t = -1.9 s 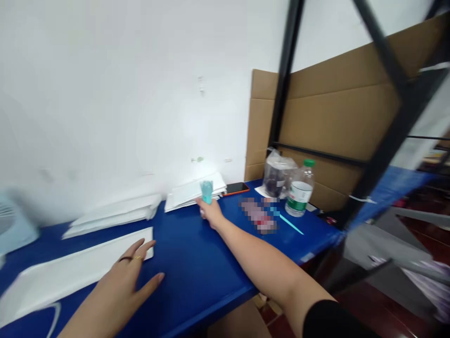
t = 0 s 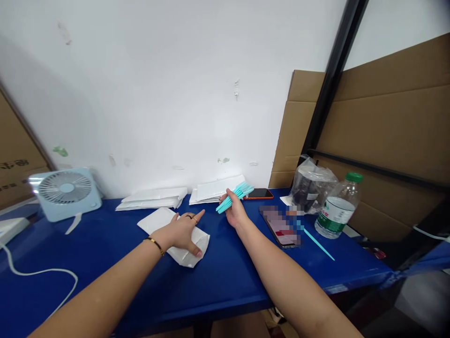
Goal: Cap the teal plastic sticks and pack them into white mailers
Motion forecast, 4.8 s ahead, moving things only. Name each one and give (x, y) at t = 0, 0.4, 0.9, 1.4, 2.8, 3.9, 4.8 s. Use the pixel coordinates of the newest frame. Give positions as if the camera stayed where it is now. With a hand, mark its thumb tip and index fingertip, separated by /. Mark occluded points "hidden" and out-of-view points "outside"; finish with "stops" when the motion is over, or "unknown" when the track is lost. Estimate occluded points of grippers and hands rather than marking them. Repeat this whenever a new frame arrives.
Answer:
white padded mailer: (174, 235) (164, 247) (180, 220) (186, 222) (195, 209) (198, 210) (214, 183)
left hand: (196, 259)/(204, 212) (146, 271)/(185, 232) (181, 229)/(186, 218) (188, 224)/(193, 213) (193, 209)/(193, 188) (180, 186)/(180, 187) (155, 200)/(154, 201)
right hand: (228, 190)/(225, 199) (227, 191)/(224, 200) (227, 188)/(223, 198) (227, 188)/(220, 196) (196, 196)/(188, 177) (197, 182)/(202, 180) (174, 195)/(175, 190)

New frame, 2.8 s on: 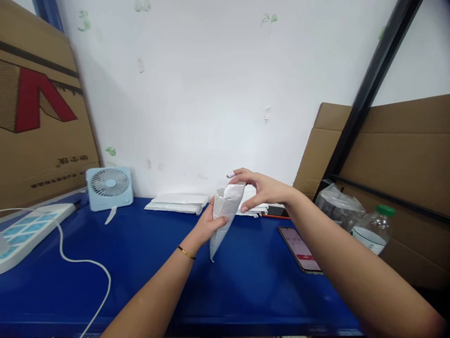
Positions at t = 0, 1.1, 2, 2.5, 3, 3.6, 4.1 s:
white padded mailer: (224, 218) (227, 219) (236, 195) (241, 195) stops
white padded mailer: (179, 199) (179, 199) (178, 199) (199, 220) (202, 210) (153, 184) (158, 225)
pile of teal plastic sticks: hidden hidden hidden hidden (234, 234) (223, 238) (235, 254)
left hand: (228, 218)/(226, 198) (221, 195)/(219, 196) (184, 204)/(183, 204) (185, 200)/(191, 200) (197, 192)/(194, 188) (178, 188)/(168, 168) (195, 230)/(194, 203)
right hand: (241, 207)/(231, 189) (238, 194)/(241, 193) (200, 201)/(200, 197) (231, 234)/(217, 235) (249, 225)/(240, 217) (227, 247)/(222, 228) (259, 222)/(254, 219)

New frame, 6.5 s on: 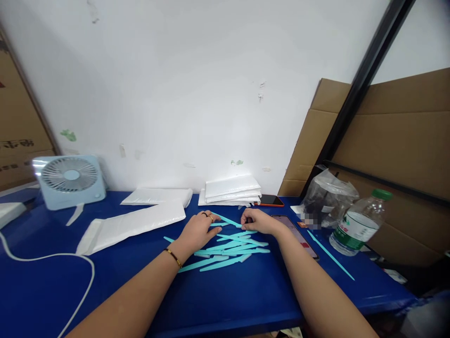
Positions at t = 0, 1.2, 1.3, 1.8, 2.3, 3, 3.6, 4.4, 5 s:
left hand: (221, 226)/(220, 221) (221, 227)/(221, 220) (221, 228)/(221, 223) (208, 223)/(208, 224) (219, 237)/(214, 240) (221, 233)/(217, 238) (211, 224)/(208, 221) (216, 228)/(213, 227) (221, 232)/(218, 238)
right hand: (244, 228)/(244, 226) (250, 229)/(249, 225) (248, 234)/(249, 230) (242, 224)/(244, 222) (235, 235)/(236, 233) (242, 236)/(243, 233) (241, 226)/(242, 222) (265, 249)/(261, 242) (243, 227)/(245, 227)

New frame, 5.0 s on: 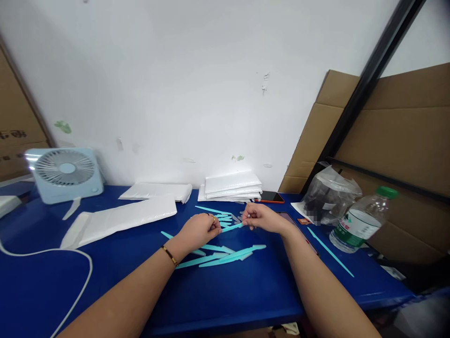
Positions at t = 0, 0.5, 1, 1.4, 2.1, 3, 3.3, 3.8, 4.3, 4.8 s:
left hand: (221, 228)/(217, 234) (216, 249)/(212, 245) (215, 226)/(211, 218) (230, 234)/(226, 232) (222, 227)/(217, 227) (213, 256)/(206, 254) (219, 243)/(217, 246) (175, 256)/(180, 244) (207, 229)/(204, 234) (215, 221)/(209, 231)
right hand: (244, 223)/(245, 223) (240, 221)/(242, 223) (243, 227)/(243, 220) (261, 250)/(257, 244) (252, 259)/(247, 247) (236, 238)/(236, 232) (234, 246)/(235, 245) (232, 229)/(225, 222) (222, 222)/(218, 225) (241, 205)/(251, 217)

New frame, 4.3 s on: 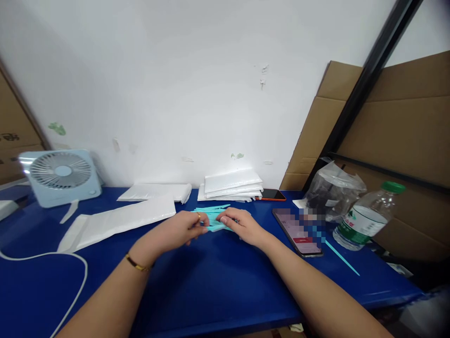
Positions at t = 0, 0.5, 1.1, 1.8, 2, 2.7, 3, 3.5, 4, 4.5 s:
pile of teal plastic sticks: (213, 220) (213, 220) (213, 220) (216, 221) (217, 228) (216, 251) stops
teal plastic stick: hidden hidden hidden hidden hidden (221, 230) (223, 234) (216, 218) stops
clear plastic cap: hidden hidden hidden hidden hidden (239, 210) (239, 206) (238, 207) (238, 209) (229, 216)
left hand: (207, 230)/(204, 235) (215, 222)/(209, 231) (217, 228)/(211, 235) (226, 226)/(219, 207) (228, 236)/(221, 216) (214, 229)/(216, 231) (214, 233)/(214, 235) (210, 217)/(208, 220) stops
right hand: (222, 222)/(218, 225) (241, 204)/(251, 216) (244, 237)/(242, 233) (255, 205)/(249, 204) (246, 209)/(241, 202) (242, 212)/(238, 209) (240, 208)/(239, 208) (241, 204)/(240, 206) (240, 207)/(239, 206) (233, 216)/(229, 214)

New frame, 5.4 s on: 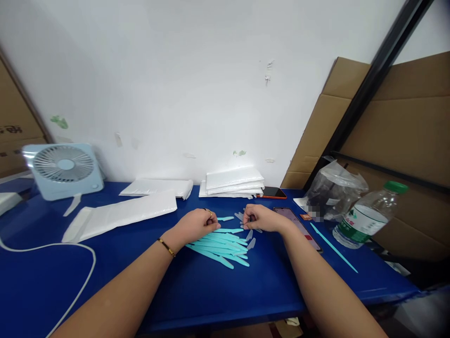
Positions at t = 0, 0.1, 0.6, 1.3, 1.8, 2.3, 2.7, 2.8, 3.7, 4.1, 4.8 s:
teal plastic stick: (224, 230) (224, 230) (224, 230) (221, 219) (220, 219) (220, 218) (220, 219) (221, 218) (206, 215) hidden hidden
teal plastic stick: hidden hidden hidden hidden hidden hidden hidden hidden (226, 232) (226, 213) (219, 210)
clear plastic cap: hidden hidden (247, 220) (240, 213) (236, 215) (234, 216) (228, 219) (228, 218) (221, 213) hidden hidden
clear plastic cap: hidden hidden hidden hidden hidden hidden hidden hidden (244, 241) (243, 210) (243, 203)
left hand: (219, 227)/(216, 230) (218, 229)/(215, 231) (217, 229)/(215, 232) (217, 212)/(209, 221) (216, 212)/(207, 224) (216, 211)/(208, 223) (218, 213)/(209, 225) (217, 212)/(209, 221) (222, 238)/(220, 235) (219, 215)/(221, 216) (216, 211)/(220, 208)
right hand: (245, 228)/(246, 226) (246, 228)/(246, 225) (248, 227)/(246, 226) (245, 216)/(244, 215) (244, 217)/(241, 216) (243, 218)/(240, 218) (234, 220)/(232, 221) (235, 220)/(233, 218) (250, 245)/(248, 240) (241, 216)/(237, 212) (244, 207)/(240, 201)

